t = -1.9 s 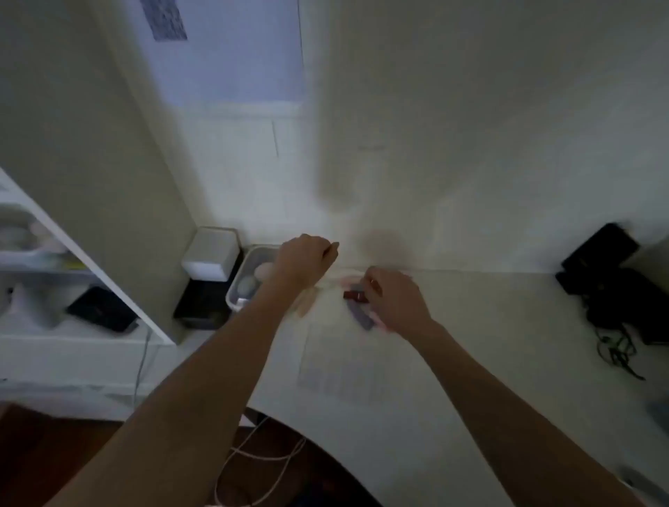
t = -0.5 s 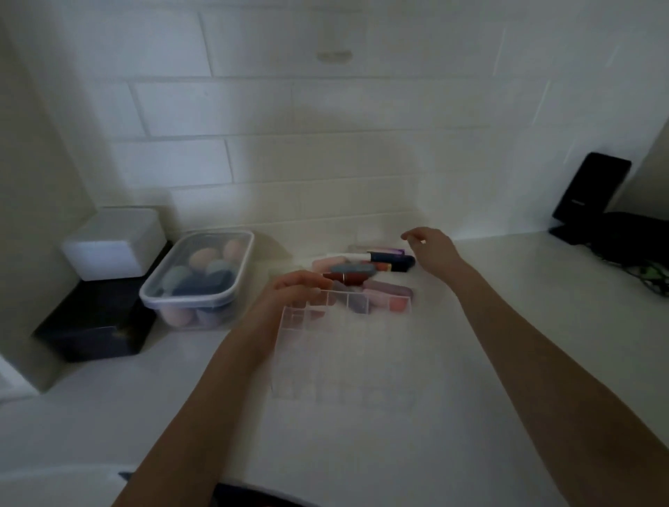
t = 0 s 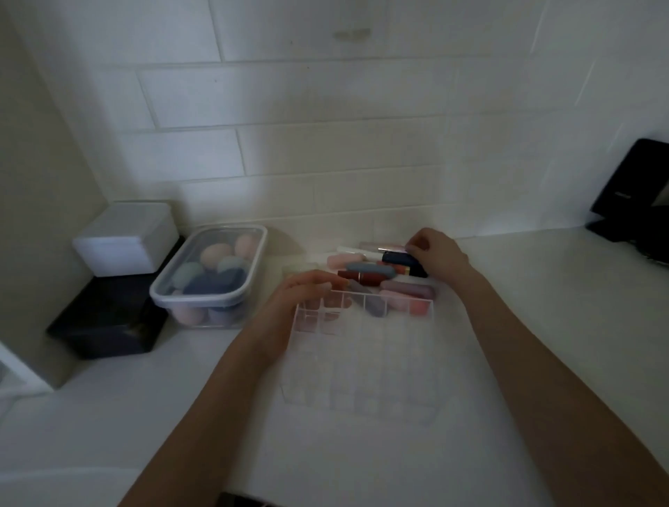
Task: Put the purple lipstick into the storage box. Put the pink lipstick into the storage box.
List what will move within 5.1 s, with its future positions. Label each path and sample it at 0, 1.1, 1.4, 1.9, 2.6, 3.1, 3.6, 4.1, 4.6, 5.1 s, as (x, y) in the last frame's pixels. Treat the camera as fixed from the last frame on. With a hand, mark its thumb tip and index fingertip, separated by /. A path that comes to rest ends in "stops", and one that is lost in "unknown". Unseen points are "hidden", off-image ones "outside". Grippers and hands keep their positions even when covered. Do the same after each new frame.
purple-capped lipstick: (385, 248) (339, 250) (312, 263) (301, 287) stops
mauve-pink lipstick: (408, 289) (408, 289) (408, 289) (408, 289) (412, 309) (360, 256) (343, 258) (335, 251) (328, 274) (328, 297)
left hand: (334, 290)/(347, 287) (325, 291)/(325, 261) (287, 258)/(317, 262) (301, 270)/(320, 273) (297, 270)/(320, 270) (301, 270)/(304, 235) (320, 273)/(322, 249) (333, 277)/(320, 249) (259, 264)/(263, 245) (234, 277)/(248, 244)
right hand: (406, 247)/(408, 249) (354, 228)/(358, 215) (317, 243)/(324, 226) (358, 233)/(354, 230) (429, 315)/(423, 309) (373, 252)/(368, 244) (359, 247)/(347, 209) (348, 227)/(350, 213) (336, 255)/(330, 238) (328, 282)/(327, 271)

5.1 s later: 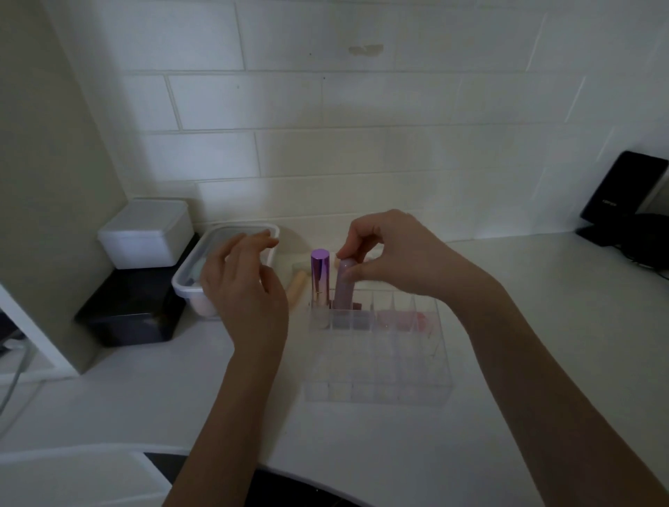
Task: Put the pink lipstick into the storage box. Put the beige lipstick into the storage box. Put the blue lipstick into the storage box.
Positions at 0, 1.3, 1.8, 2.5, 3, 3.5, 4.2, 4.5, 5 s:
beige lipstick: (297, 287) (358, 215) (377, 233) (364, 300) stops
gray-blue lipstick: (375, 272) (375, 272) (375, 272) (375, 272) (385, 270) (368, 208) (387, 219) (391, 231) (385, 300)
left hand: (255, 269)/(268, 238) (336, 234)/(339, 207) (347, 247)/(348, 223) (344, 253)/(355, 247) (384, 280)/(376, 271) (364, 231)/(354, 214) (367, 254)/(384, 209) (379, 265)/(390, 208) (318, 236)/(355, 223)
right hand: (344, 274)/(345, 263) (377, 213)/(361, 190) (386, 211)/(390, 203) (391, 279)/(383, 263) (407, 271)/(402, 264) (398, 217)/(395, 195) (400, 209)/(402, 175) (400, 219)/(395, 193) (387, 288)/(379, 277)

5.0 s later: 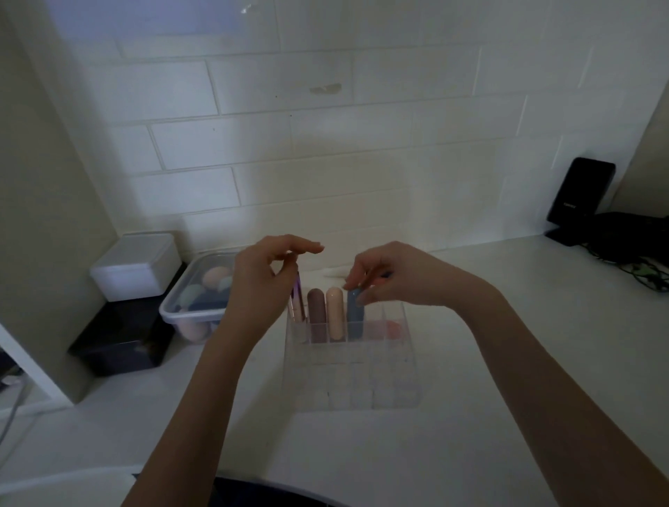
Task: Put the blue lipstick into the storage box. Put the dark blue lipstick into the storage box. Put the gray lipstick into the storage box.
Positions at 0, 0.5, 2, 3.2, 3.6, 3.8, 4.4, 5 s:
dark blue lipstick: (384, 273) (386, 273) (375, 311) (379, 317) stops
lavender-gray lipstick: hidden hidden hidden hidden hidden hidden (346, 250) (350, 275)
left hand: (289, 258)/(321, 244) (293, 231)/(315, 214) (250, 314)/(264, 294) (310, 316)/(324, 303) (323, 301)/(329, 294) unknown
right hand: (356, 300)/(348, 291) (399, 270)/(397, 262) (373, 300)/(366, 290) unknown

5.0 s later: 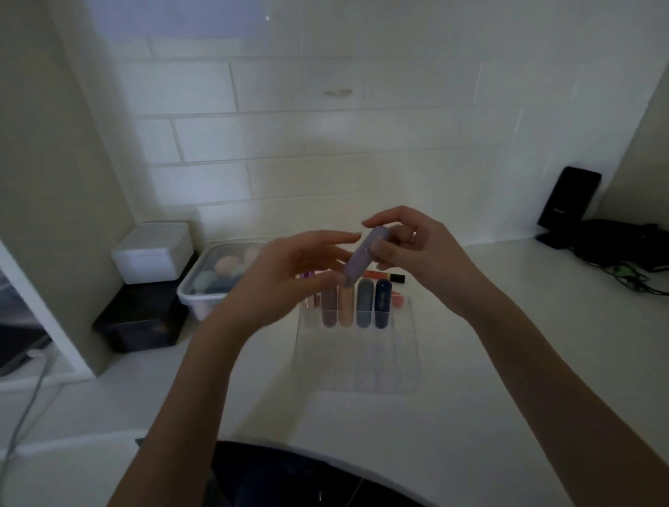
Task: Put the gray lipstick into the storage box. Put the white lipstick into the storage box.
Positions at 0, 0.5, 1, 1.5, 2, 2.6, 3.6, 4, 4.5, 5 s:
lavender-gray lipstick: (365, 255) (417, 272) (401, 303) stops
slim white lipstick: (347, 267) (347, 267) (347, 267) (347, 267) (337, 228) (307, 250) (304, 282) (304, 291) (309, 312) (309, 312)
left hand: (342, 277)/(361, 235) (315, 304)/(317, 266) (289, 288)/(299, 276) (334, 258)/(343, 244) (338, 237)/(335, 225) (314, 261)/(307, 232) (315, 282)/(283, 254) (309, 290)/(284, 257) (277, 301)/(277, 276) (303, 271)/(308, 254)
right hand: (370, 243)/(367, 226) (422, 261)/(435, 250) (399, 279)/(402, 280) (401, 249)/(394, 255) (390, 230)/(382, 224) (312, 259)/(309, 242) (305, 278)/(301, 275) (301, 280)/(302, 276) (350, 236)/(344, 240) (393, 281)/(389, 276)

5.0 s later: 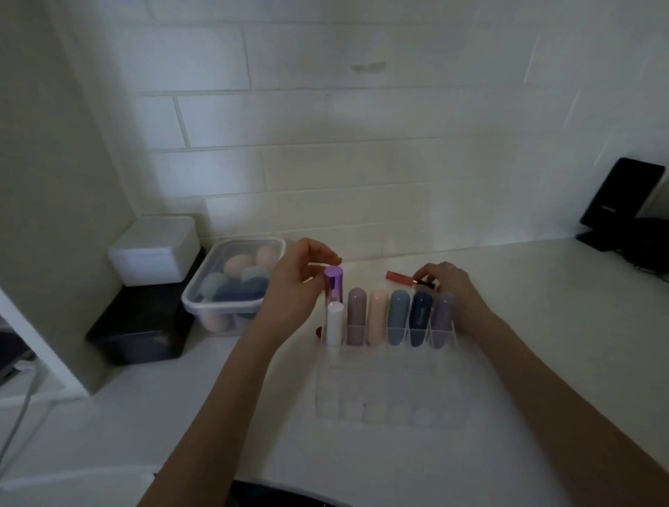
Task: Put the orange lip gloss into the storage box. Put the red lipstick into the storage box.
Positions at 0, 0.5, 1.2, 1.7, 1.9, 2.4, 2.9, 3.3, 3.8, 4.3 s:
orange lip gloss with black cap: (410, 280) (377, 230) (355, 319) (358, 335) stops
light pink lipstick with coral end: hidden hidden hidden hidden hidden (409, 279) (398, 269) (391, 263) (429, 235) (445, 260)
left hand: (324, 277)/(331, 259) (365, 234)/(370, 210) (302, 289)/(311, 291) (298, 260)/(311, 250) (336, 283)/(349, 255) (335, 292)/(340, 278) (341, 250)/(345, 235) (334, 253)/(343, 238) (343, 287)/(353, 292) (344, 324)/(345, 325)
right hand: (420, 285)/(416, 280) (403, 212)/(389, 235) (344, 304)/(355, 295) (418, 225)/(415, 221) (426, 300)/(403, 285) (396, 274)/(400, 284) (401, 259)/(390, 250) (396, 256)/(396, 245) (419, 213)/(399, 197) (436, 237)/(416, 227)

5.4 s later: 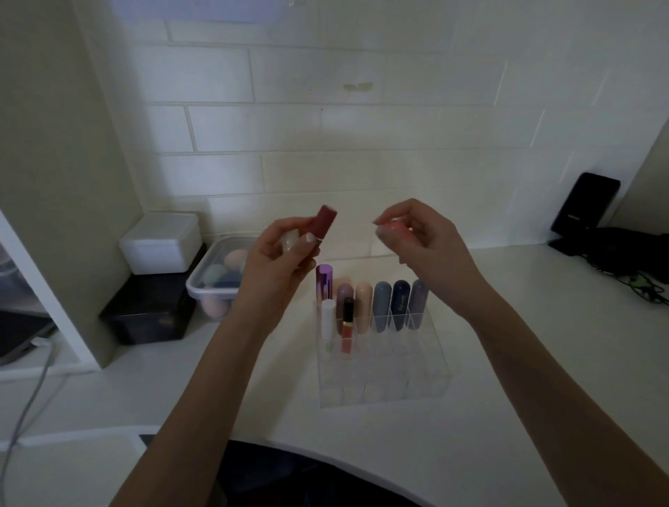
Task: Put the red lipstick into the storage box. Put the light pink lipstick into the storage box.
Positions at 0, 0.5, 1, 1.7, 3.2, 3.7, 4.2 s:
dark red lipstick: (319, 228) (331, 242) (346, 252) (394, 285) (368, 328) stops
light pink lipstick with coral end: (395, 229) (374, 269) (378, 261) (417, 288) (420, 245) (405, 267) (417, 282)
cream lipstick: (291, 241) (293, 234) (303, 229) (266, 237) (310, 253) hidden hidden
pale peach-pink lipstick: hidden hidden hidden (341, 280) (309, 223) (328, 229) (350, 269)
left hand: (318, 238)/(318, 224) (334, 240)/(318, 217) (349, 248)/(329, 208) (287, 227)/(287, 231) (296, 214)/(322, 230) (318, 215)/(341, 230) (344, 261)/(362, 271)
right hand: (377, 227)/(376, 222) (347, 268)/(356, 258) (353, 227)/(344, 215) (401, 260)/(402, 266) (420, 226)/(405, 218) (408, 259)/(403, 249) (409, 267)/(391, 248)

